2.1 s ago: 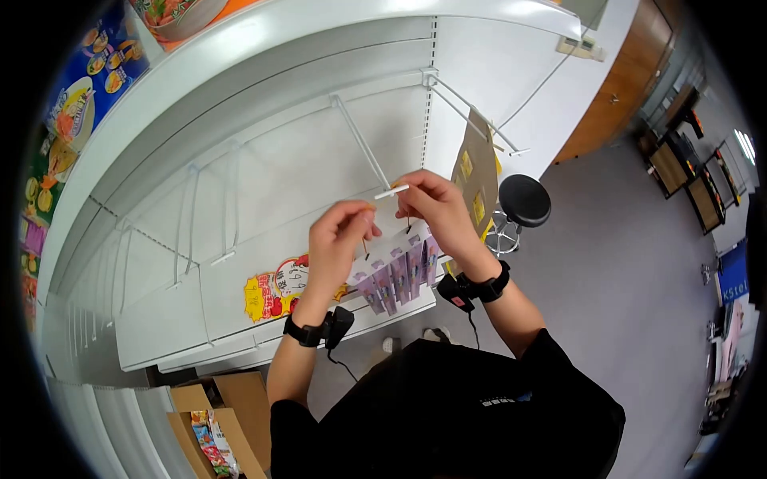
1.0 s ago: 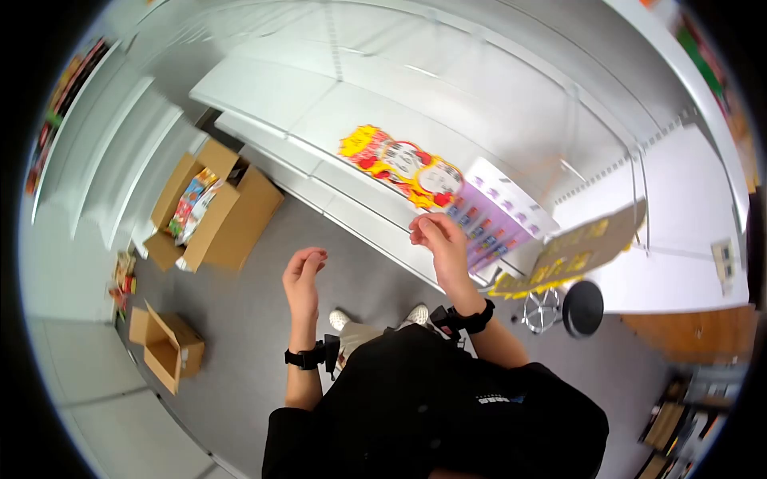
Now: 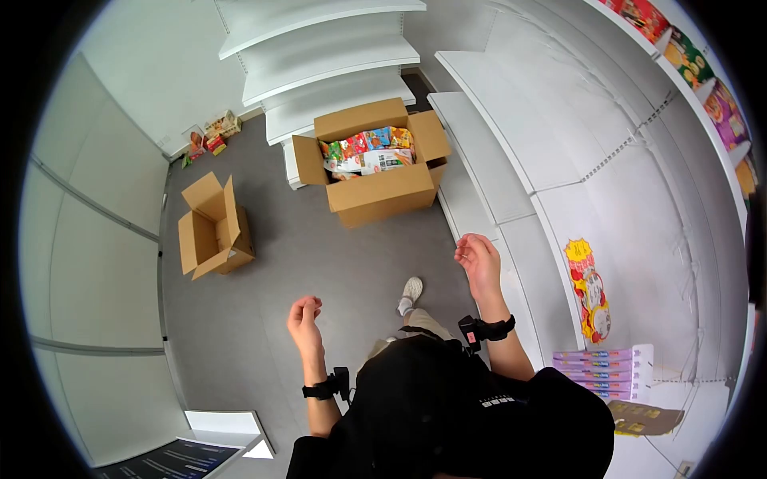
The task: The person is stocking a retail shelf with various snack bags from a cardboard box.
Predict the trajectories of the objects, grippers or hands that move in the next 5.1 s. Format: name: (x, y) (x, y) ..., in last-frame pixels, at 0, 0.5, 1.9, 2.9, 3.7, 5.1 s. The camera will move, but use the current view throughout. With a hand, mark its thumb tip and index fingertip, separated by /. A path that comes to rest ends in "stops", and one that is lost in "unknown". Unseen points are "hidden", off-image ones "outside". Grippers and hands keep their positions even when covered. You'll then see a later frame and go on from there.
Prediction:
multicolored strip of snack packets: (366, 143) (366, 143) (372, 150) (435, 122) (481, 176) (592, 404)
left hand: (308, 301)/(314, 300) (338, 175)/(340, 176) (415, 140)/(414, 148) (430, 98)/(433, 103) (421, 161)/(426, 167) (617, 400)/(617, 398)
right hand: (473, 238)/(465, 238) (457, 131)/(452, 133) (472, 129)/(469, 127) (449, 117)/(449, 113) (503, 159)/(502, 159) (614, 409)/(614, 402)

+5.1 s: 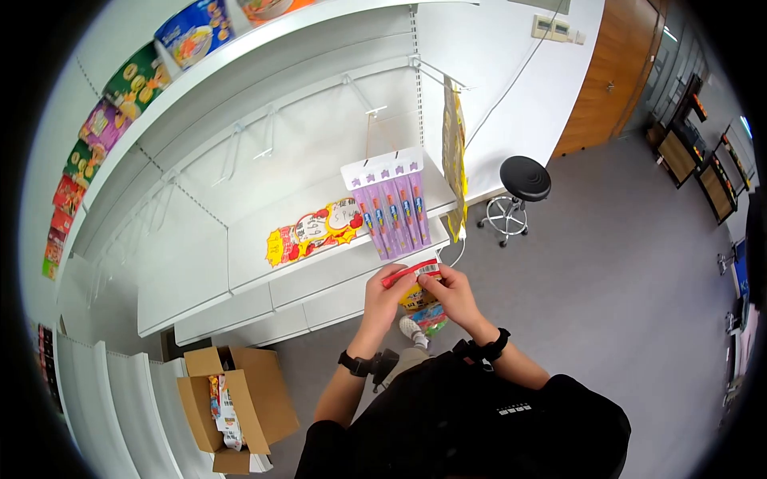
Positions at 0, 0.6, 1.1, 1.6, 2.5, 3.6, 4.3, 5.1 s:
multicolored strip of snack packets: (421, 299) (398, 198) (389, 180) (389, 187) (403, 205) stops
multicolored strip of snack packets: (216, 395) (216, 395) (216, 395) (216, 395) (216, 395) (216, 395) (216, 395) (215, 415)
left hand: (411, 276)/(412, 271) (385, 155)/(386, 154) (369, 129)/(370, 129) (364, 148)/(359, 146) (336, 420)/(334, 414) (257, 477)/(260, 474) (241, 440)/(245, 439) (224, 422)/(228, 421)
right hand: (424, 278)/(418, 275) (397, 155)/(394, 161) (386, 126)/(380, 131) (388, 132)/(385, 137) (337, 317)/(338, 323) (207, 395)/(211, 399) (193, 364)/(193, 367) (197, 377)/(198, 380)

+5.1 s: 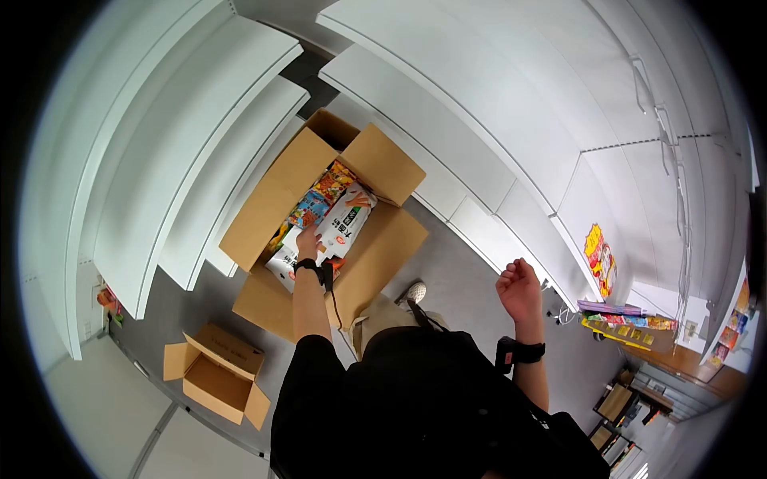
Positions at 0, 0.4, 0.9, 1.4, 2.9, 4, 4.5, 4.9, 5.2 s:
multicolored strip of snack packets: (313, 205) (322, 204) (427, 297) (501, 356) (587, 390) (640, 346) (658, 327) (656, 324) (652, 323)
left hand: (314, 224)/(315, 223) (322, 222)/(325, 223) (437, 326)/(442, 322) (490, 400)/(488, 392) (599, 399)/(597, 396) (658, 348)/(658, 344) (682, 325)/(681, 323) (681, 320)/(680, 317) (677, 318)/(677, 315)
right hand: (522, 261)/(519, 265) (507, 258)/(501, 261) (448, 283)/(425, 298) (557, 302)/(545, 295) (601, 401)/(599, 398) (660, 353)/(659, 349) (682, 329)/(681, 325) (681, 324)/(680, 320) (677, 323)/(676, 320)

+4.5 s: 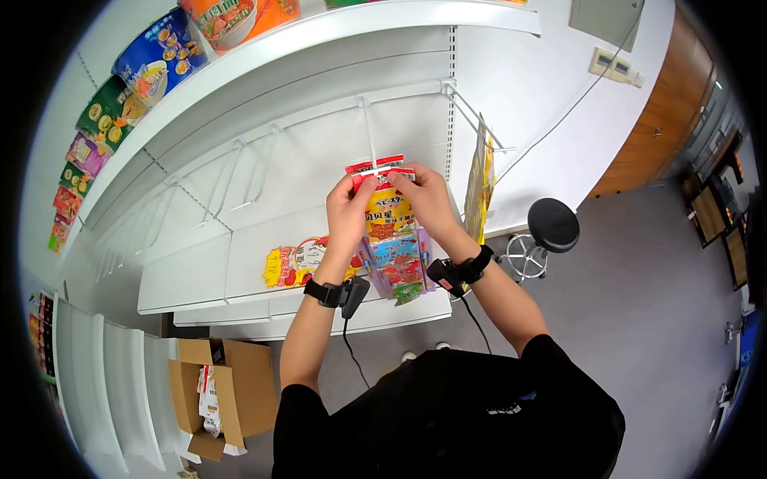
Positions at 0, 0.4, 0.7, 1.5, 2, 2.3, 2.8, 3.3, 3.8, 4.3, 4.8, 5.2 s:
multicolored strip of snack packets: (392, 239) (392, 241) (393, 247) (419, 250) stops
white snack bag: (210, 387) (210, 387) (210, 387) (210, 387) (210, 387) (210, 387) (210, 387) (210, 387) (210, 387) (216, 393) (204, 389) (190, 408)
left hand: (372, 180)/(375, 180) (365, 182)/(369, 178) (360, 195)/(358, 192) (280, 454)/(282, 452) outside outside (213, 459)/(216, 458) (211, 432)/(215, 431) (212, 414)/(215, 414) (219, 407)/(222, 408) (209, 395)/(212, 393) (191, 401)/(194, 401)
right hand: (393, 176)/(389, 175) (389, 175)/(385, 173) (394, 183)/(393, 183) (312, 356)/(312, 359) (247, 431)/(250, 433) (237, 412)/(239, 414) (191, 388)/(194, 390) (187, 375)/(189, 377) (191, 382)/(192, 384) (196, 385)/(196, 387) (207, 393)/(206, 394) (206, 406)/(210, 403)

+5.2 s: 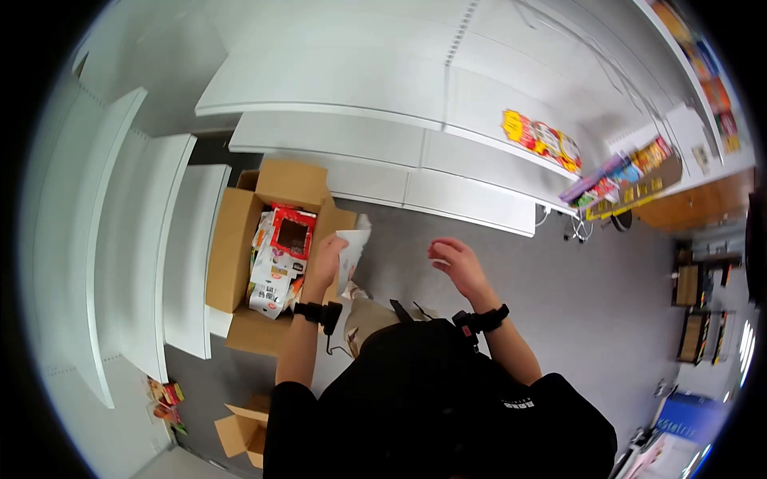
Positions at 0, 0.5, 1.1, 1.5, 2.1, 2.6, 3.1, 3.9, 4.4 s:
white snack bag: (351, 254) (516, 290) (585, 196) (613, 146) (618, 122) (612, 115) (602, 90) (601, 99) (601, 99)
left hand: (344, 241)/(351, 242) (520, 274)/(518, 275) (567, 207)/(567, 199) (595, 161)/(591, 156) (606, 143)/(602, 139) (602, 141)/(597, 133) (587, 146)/(580, 133) (521, 214)/(511, 205) (411, 334)/(405, 327)
right hand: (440, 246)/(435, 243) (530, 294)/(530, 287) (599, 209)/(595, 203) (630, 157)/(626, 152) (635, 133)/(631, 129) (629, 125)/(624, 122) (613, 96)/(609, 98) (574, 141)/(570, 142) (451, 196)/(446, 196)

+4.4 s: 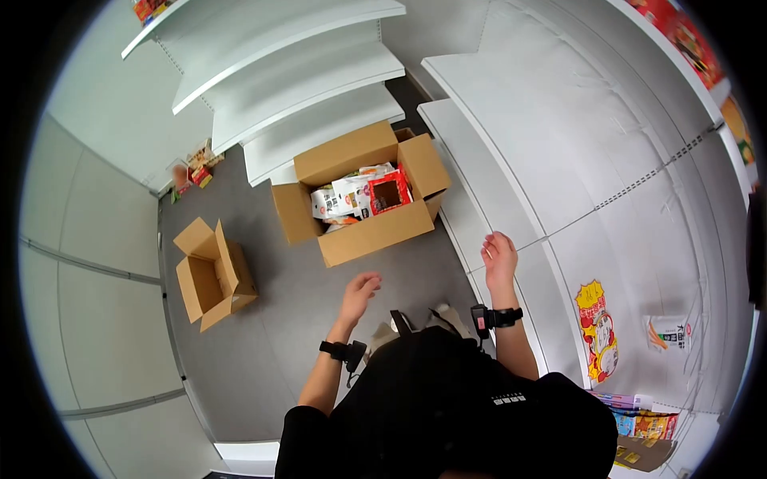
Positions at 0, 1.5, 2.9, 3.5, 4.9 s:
red and white snack bag: (382, 195) (381, 189) (509, 289) (565, 360) (659, 339)
left hand: (375, 280)/(378, 276) (363, 195)/(362, 199) (521, 269)/(517, 276) (571, 342)/(568, 347) (649, 338)/(644, 339)
right hand: (498, 235)/(496, 234) (469, 191)/(466, 193) (526, 309)/(524, 310) (580, 392)/(578, 389) (683, 363)/(684, 358)

